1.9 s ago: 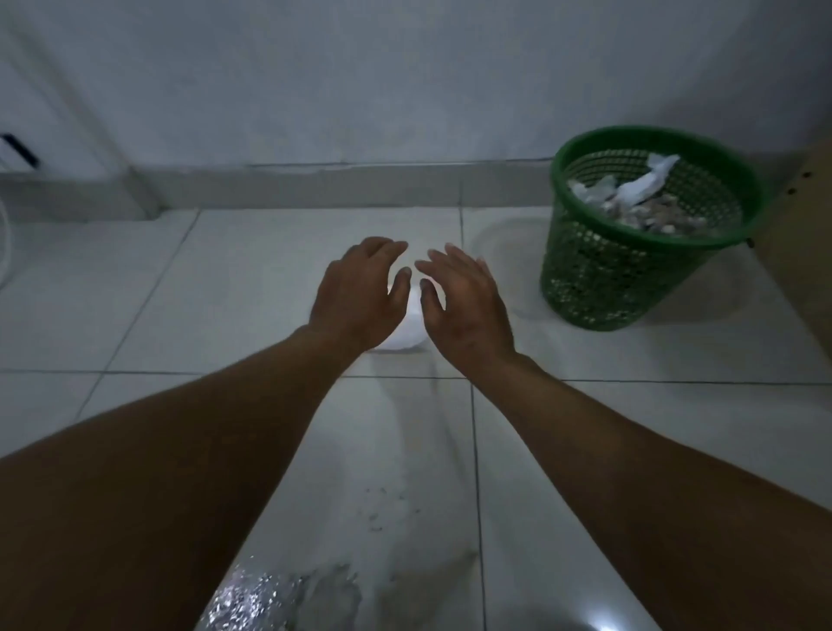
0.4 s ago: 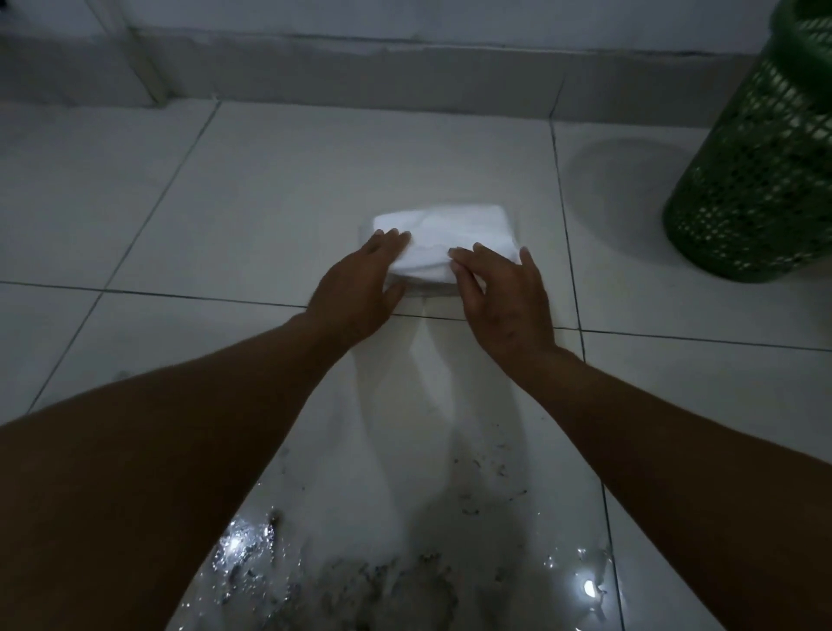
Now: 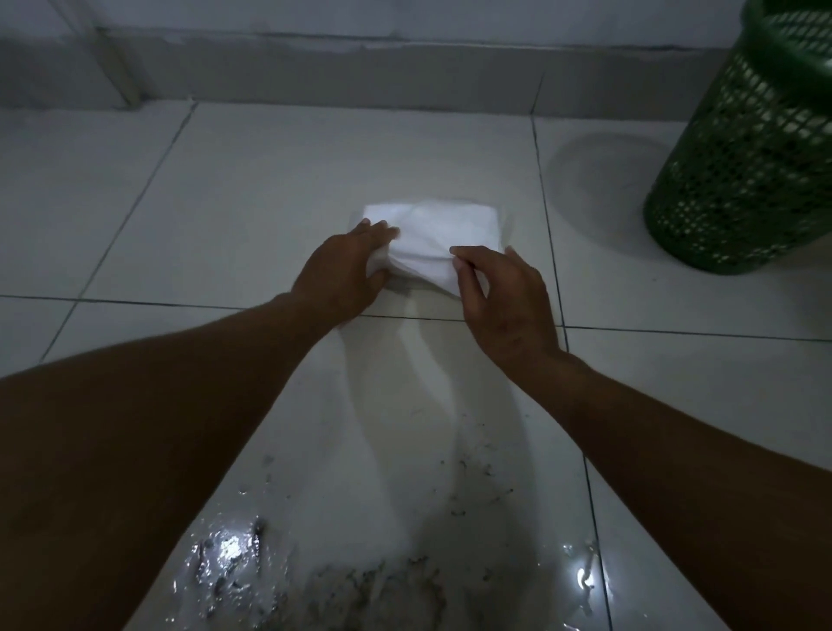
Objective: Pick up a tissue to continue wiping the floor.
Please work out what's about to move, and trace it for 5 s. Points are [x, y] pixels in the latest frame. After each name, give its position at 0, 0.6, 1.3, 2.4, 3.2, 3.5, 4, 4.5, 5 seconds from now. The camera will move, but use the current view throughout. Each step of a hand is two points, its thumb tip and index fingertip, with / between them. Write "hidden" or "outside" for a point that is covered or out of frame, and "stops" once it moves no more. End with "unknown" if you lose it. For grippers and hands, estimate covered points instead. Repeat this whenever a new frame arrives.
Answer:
white tissue sheet: [433, 247] [429, 268] [380, 317] [139, 417] [128, 477] [117, 490] [131, 467] [155, 469] [113, 485]
left hand: [384, 271]/[391, 230] [386, 270]/[384, 224] [324, 313]/[334, 283] outside outside outside [4, 588]/outside [9, 539]/[11, 495] [251, 330]/[244, 292]
right hand: [464, 260]/[455, 251] [468, 284]/[459, 274] [375, 288]/[359, 293] [12, 396]/outside [118, 550]/[157, 526] [7, 551]/[26, 493] [20, 580]/[12, 511] [64, 493]/[58, 452] [314, 322]/[305, 294]

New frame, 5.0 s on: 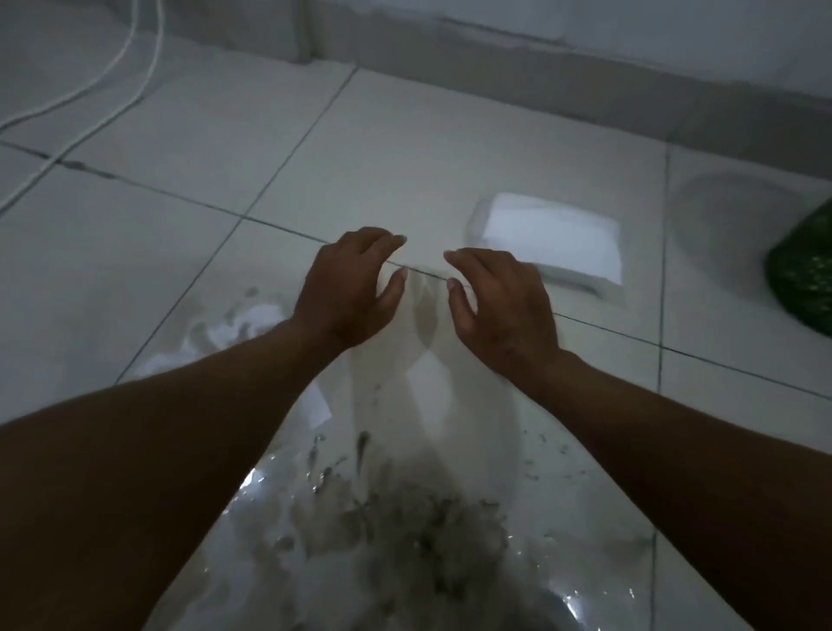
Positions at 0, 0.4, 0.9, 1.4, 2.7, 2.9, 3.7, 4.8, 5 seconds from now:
white tissue sheet: hidden [548, 236] [558, 244] [573, 266] [613, 246] [560, 223] [54, 388] [95, 606] [103, 603]
left hand: [401, 274]/[398, 242] [484, 255]/[479, 202] [502, 264]/[505, 205] [509, 254]/[503, 209] [522, 257]/[528, 205] [495, 269]/[490, 210] [17, 467]/outside [64, 623]/[44, 567] [80, 619]/[49, 567]
right hand: [457, 280]/[453, 256] [533, 277]/[544, 234] [558, 272]/[552, 259] [578, 309]/[573, 283] [645, 277]/[646, 252] [579, 253]/[561, 252] [80, 418]/[106, 430] [89, 596]/[79, 524] [101, 603]/[97, 523]

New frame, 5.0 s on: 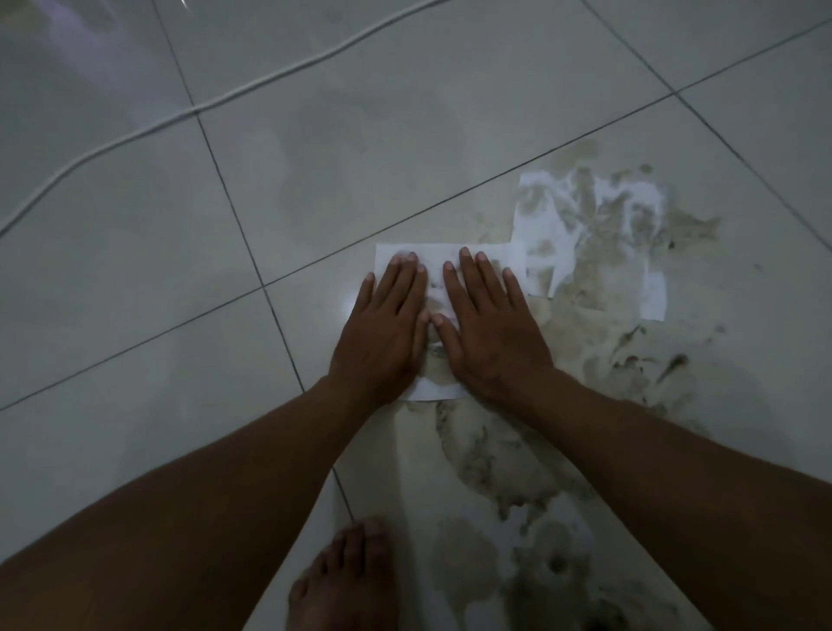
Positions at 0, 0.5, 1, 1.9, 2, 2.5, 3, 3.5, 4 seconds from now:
white tissue sheet: [591, 243] [591, 243] [583, 212] [550, 234] [540, 236] [634, 289] [603, 311] [493, 352] [486, 319]
white tissue sheet: [437, 316] [459, 322] [458, 306] [459, 299] [458, 297] [485, 263] [479, 250] [461, 291] [471, 288]
left hand: [423, 314]/[415, 268] [459, 284]/[447, 248] [495, 283]/[447, 236] [464, 311]/[411, 268] [464, 311]/[412, 268] [490, 283]/[467, 240] [502, 299]/[520, 259] [435, 365]/[412, 296] [450, 313]/[444, 263]
right hand: [440, 315]/[455, 263] [482, 283]/[482, 247] [559, 227]/[588, 190] [511, 236]/[537, 193] [501, 233]/[532, 191] [515, 298]/[508, 263] [521, 323]/[522, 282] [476, 384]/[477, 329] [494, 316]/[481, 303]

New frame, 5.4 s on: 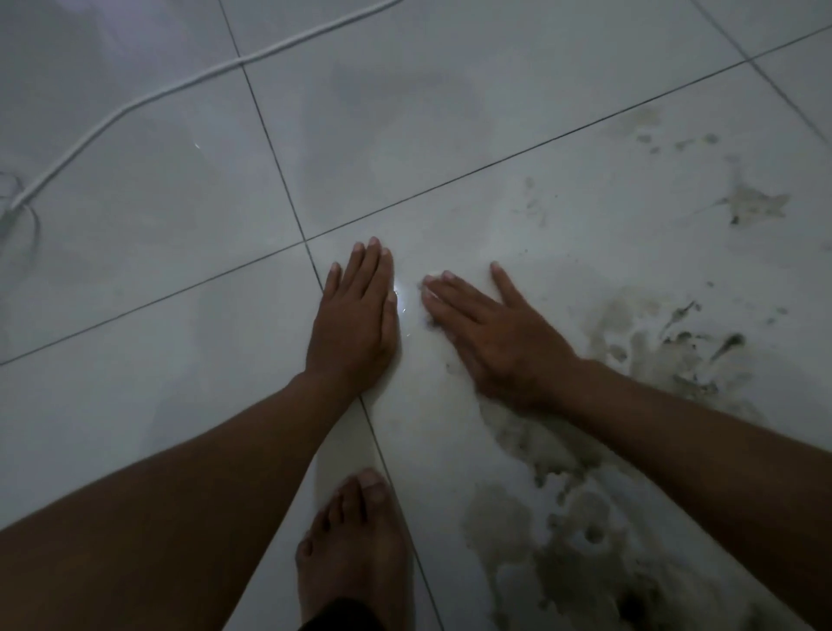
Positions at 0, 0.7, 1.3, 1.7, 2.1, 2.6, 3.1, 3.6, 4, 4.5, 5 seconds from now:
white tissue sheet: [433, 286] [511, 268] [501, 279] hidden hidden hidden hidden hidden hidden hidden hidden
left hand: [388, 293]/[381, 248] [445, 293]/[440, 247] [470, 263]/[463, 220] [488, 214]/[477, 173] [487, 214]/[479, 172] [489, 216]/[479, 173] [613, 200]/[603, 157] [626, 193]/[614, 147] [626, 195]/[616, 147] [624, 193]/[616, 145] [617, 188]/[604, 140]
right hand: [460, 333]/[435, 290] [535, 329]/[518, 281] [527, 301]/[525, 287] [524, 210]/[530, 183] [544, 175]/[544, 140] [571, 199]/[566, 179] [640, 213]/[633, 192] [705, 204]/[697, 184] [753, 178]/[760, 146] [708, 150]/[705, 124] [672, 176]/[669, 151]

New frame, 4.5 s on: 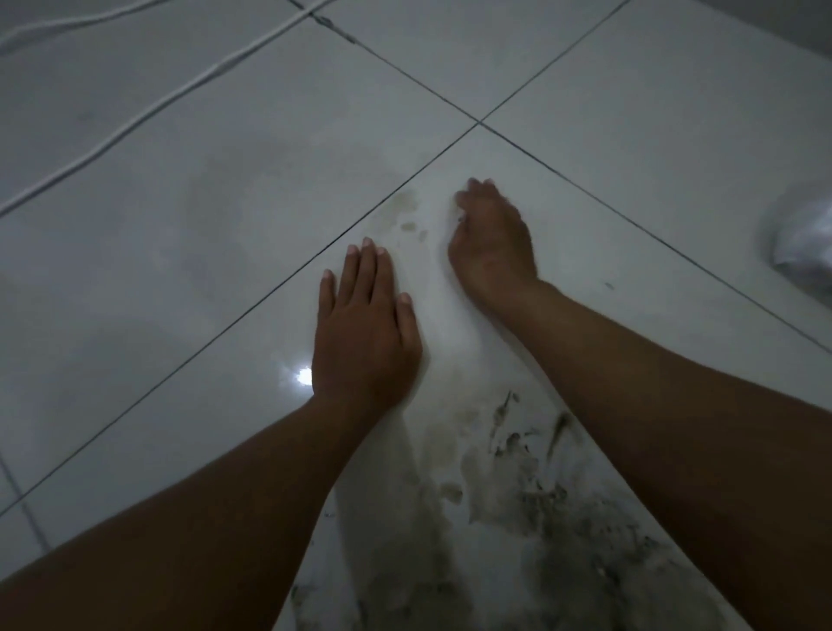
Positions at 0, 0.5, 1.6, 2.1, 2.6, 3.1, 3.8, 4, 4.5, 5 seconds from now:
left hand: [400, 296]/[376, 245] [389, 295]/[362, 243] [355, 298]/[327, 245] [354, 300]/[328, 247] [367, 345]/[352, 286] [454, 354]/[442, 296] [473, 348]/[458, 291] [489, 328]/[469, 272] [473, 320]/[451, 265] [471, 321]/[453, 265]
right hand: [470, 220]/[460, 193] [445, 258]/[435, 232] [360, 254]/[349, 240] [387, 317]/[365, 296] [418, 359]/[397, 336] [509, 372]/[490, 341] [578, 327]/[560, 300] [587, 352]/[563, 324] [535, 311]/[516, 285] [513, 298]/[484, 275]

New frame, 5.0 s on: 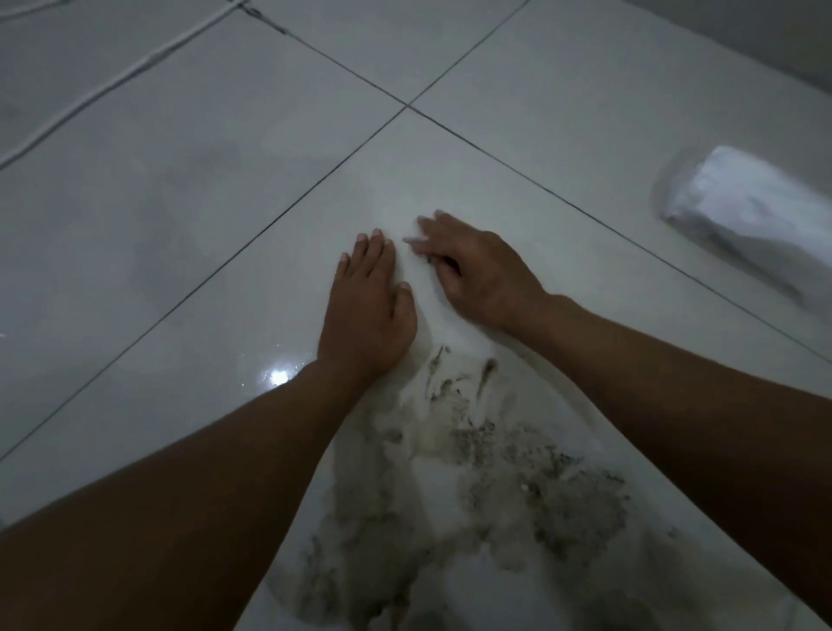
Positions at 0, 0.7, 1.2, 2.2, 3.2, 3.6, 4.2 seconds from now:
left hand: [403, 284]/[385, 236] [256, 377]/[235, 322] [201, 420]/[183, 361] [140, 473]/[113, 416] [98, 563]/[60, 504] [99, 617]/[64, 552] outside/[74, 576]
right hand: [441, 262]/[416, 244] [396, 277]/[383, 252] [346, 341]/[328, 314] [213, 410]/[181, 386] [138, 474]/[96, 455] [195, 465]/[162, 444] [198, 586]/[147, 570]

